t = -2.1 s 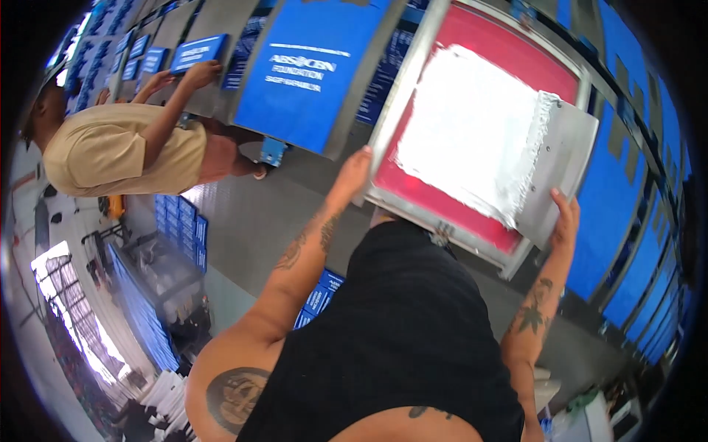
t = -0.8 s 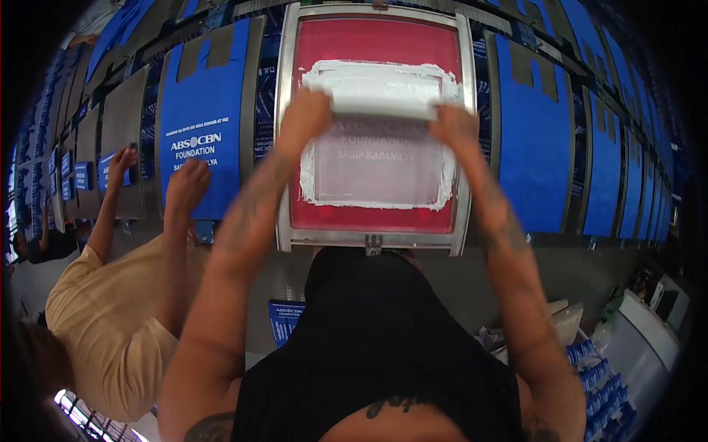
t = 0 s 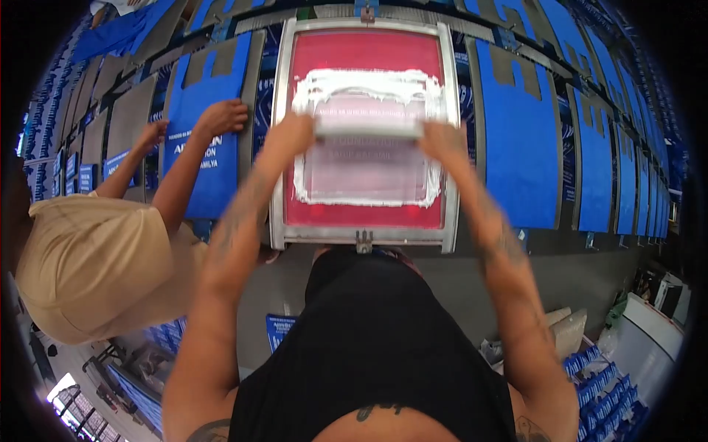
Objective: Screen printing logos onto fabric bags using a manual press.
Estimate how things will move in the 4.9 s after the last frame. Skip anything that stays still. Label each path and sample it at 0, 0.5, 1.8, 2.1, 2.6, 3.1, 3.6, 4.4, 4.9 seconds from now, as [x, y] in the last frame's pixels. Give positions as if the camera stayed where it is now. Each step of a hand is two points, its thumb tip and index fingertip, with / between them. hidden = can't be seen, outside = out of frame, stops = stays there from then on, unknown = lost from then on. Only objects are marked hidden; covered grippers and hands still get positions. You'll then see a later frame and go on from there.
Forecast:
metal-handled squeegee: [368, 133] [374, 78] [358, 50] [355, 55] [351, 204] [454, 140] [475, 156] [467, 148] [464, 148]
left hand: [316, 139]/[315, 130] [326, 83]/[326, 75] [362, 249]/[364, 261] [365, 248]/[369, 261] [370, 247]/[370, 266] [264, 192]/[261, 195] [260, 196]/[270, 210] [269, 199]/[275, 204] [278, 205]/[284, 208]
right hand: [420, 145]/[419, 128] [419, 92]/[420, 75] [385, 55]/[376, 38] [385, 65]/[375, 47] [400, 209]/[389, 199] [456, 156]/[454, 154] [478, 173]/[470, 165] [474, 161]/[461, 160] [473, 170]/[465, 166]

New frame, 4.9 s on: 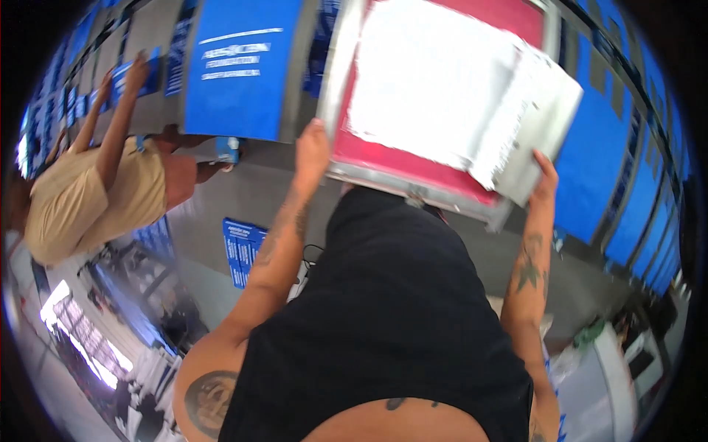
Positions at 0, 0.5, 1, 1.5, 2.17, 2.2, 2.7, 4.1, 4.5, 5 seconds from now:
metal-handled squeegee: [533, 127] [445, 30] [424, 177] [446, 88] [428, 164] [429, 158] [480, 8] outside stops
left hand: [320, 122]/[323, 128] [349, 74]/[335, 53] [358, 171]/[376, 154] [380, 74]/[390, 68] [365, 136]/[380, 131] [367, 135]/[381, 129] outside [421, 213]/[403, 237] [417, 77]/[418, 54] [398, 71]/[421, 53]
right hand: [536, 152]/[527, 144] [501, 51]/[493, 33] [474, 203]/[476, 184] [500, 122]/[501, 109] [484, 176]/[482, 159] [483, 173]/[481, 157] [520, 39]/[519, 20] outside outside outside

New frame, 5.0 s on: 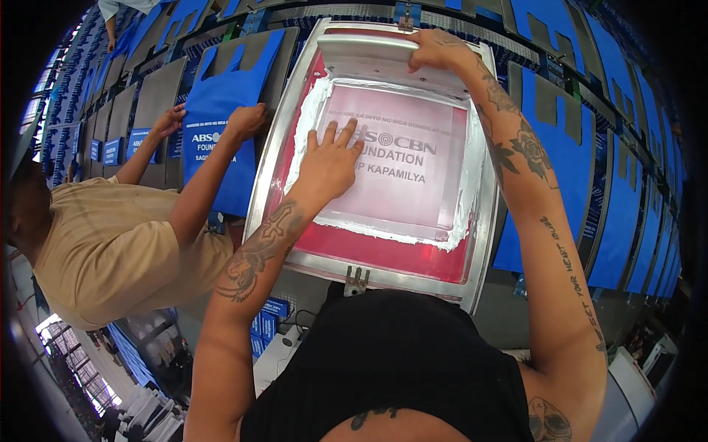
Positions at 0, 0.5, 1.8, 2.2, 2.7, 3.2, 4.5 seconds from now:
aluminum printing screen with red mesh: [382, 157] [382, 157] [371, 167] [373, 152] [379, 156] [358, 164] [547, 205]
metal-handled squeegee: [389, 61] [385, 61] [388, 61] [377, 68] [372, 133] [397, 173] [601, 224]
left hand: [340, 158]/[362, 137] [343, 144]/[362, 125] [355, 285]/[361, 291] [359, 276]/[364, 285] [366, 280]/[360, 293] [286, 263]/[283, 264] [465, 248]/[451, 247]
right hand: [415, 69]/[407, 44] [413, 72]/[404, 42] [409, 69]/[402, 46] [406, 77]/[401, 57] [413, 142]/[403, 129] [428, 216]/[437, 198] [606, 235]/[597, 228]

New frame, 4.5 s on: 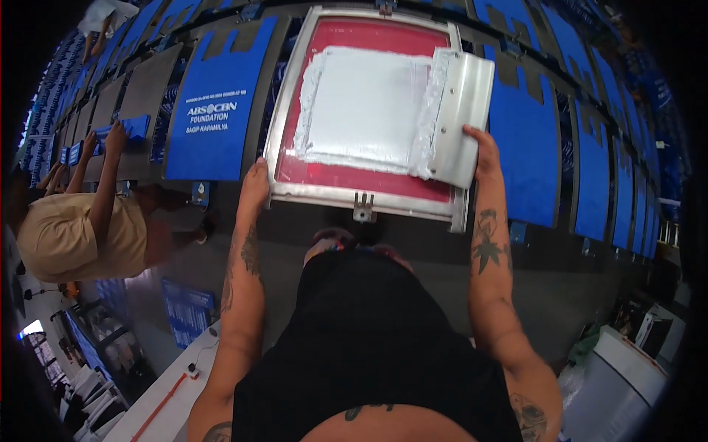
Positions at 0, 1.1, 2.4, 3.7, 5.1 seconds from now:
metal-handled squeegee: [457, 118] [378, 62] [356, 158] [372, 39] [354, 67]
left hand: [262, 157]/[268, 167] [257, 136]/[254, 140] [301, 147]/[312, 136] [331, 35]/[329, 19] [350, 211]/[352, 232]
right hand: [466, 127]/[457, 127] [407, 74]/[410, 63] [409, 171]/[405, 157] [413, 50]/[415, 42] [388, 74]/[382, 64]

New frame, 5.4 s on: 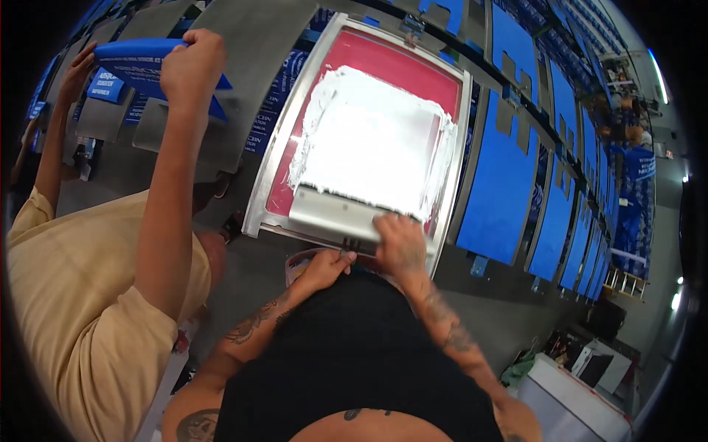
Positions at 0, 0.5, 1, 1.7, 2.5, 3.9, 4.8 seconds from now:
aluminum printing screen with red mesh: [371, 138] [368, 143] [473, 183] [444, 175] [385, 142] [383, 148] [383, 148]
metal-handled squeegee: [352, 220] [458, 175] [536, 220] [520, 204] [472, 171] [396, 128] [399, 183]
left hand: [355, 255]/[345, 273] [269, 171]/[258, 175] [409, 207]/[397, 215] [387, 234]/[373, 238] [281, 164]/[279, 178] [334, 150]/[338, 115] [352, 166]/[360, 158]
right hand: [391, 235]/[382, 219] [457, 183]/[452, 181] [536, 232]/[528, 224] [523, 215]/[516, 208] [476, 183]/[467, 179] [423, 144]/[421, 130] [435, 199]/[435, 188]

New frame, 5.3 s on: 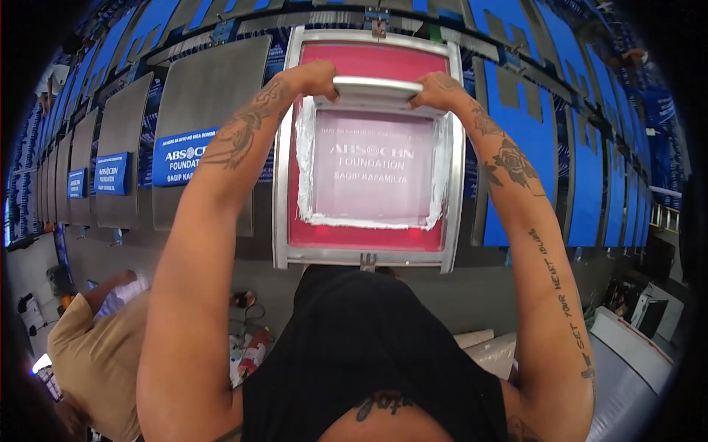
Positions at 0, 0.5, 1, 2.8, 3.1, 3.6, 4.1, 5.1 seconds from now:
aluminum printing screen with red mesh: [371, 149] [371, 149] [354, 158] [444, 170] [503, 173] [511, 169] [502, 177] [525, 178]
metal-handled squeegee: [376, 92] [370, 84] [362, 79] [525, 196] [562, 193] [558, 180] [554, 184] [522, 229]
left hand: [334, 102]/[331, 93] [337, 141]/[332, 122] [366, 268]/[359, 285] [334, 235]/[337, 237] [431, 219]/[424, 226] [433, 205]/[420, 209] [439, 218]/[428, 218] [490, 236]/[501, 222]
right hand: [414, 107]/[416, 91] [405, 98]/[404, 82] [394, 87]/[387, 66] [523, 208]/[511, 200] [567, 202]/[556, 197] [564, 186]/[554, 183] [558, 193]/[549, 189] [542, 240]/[542, 227]

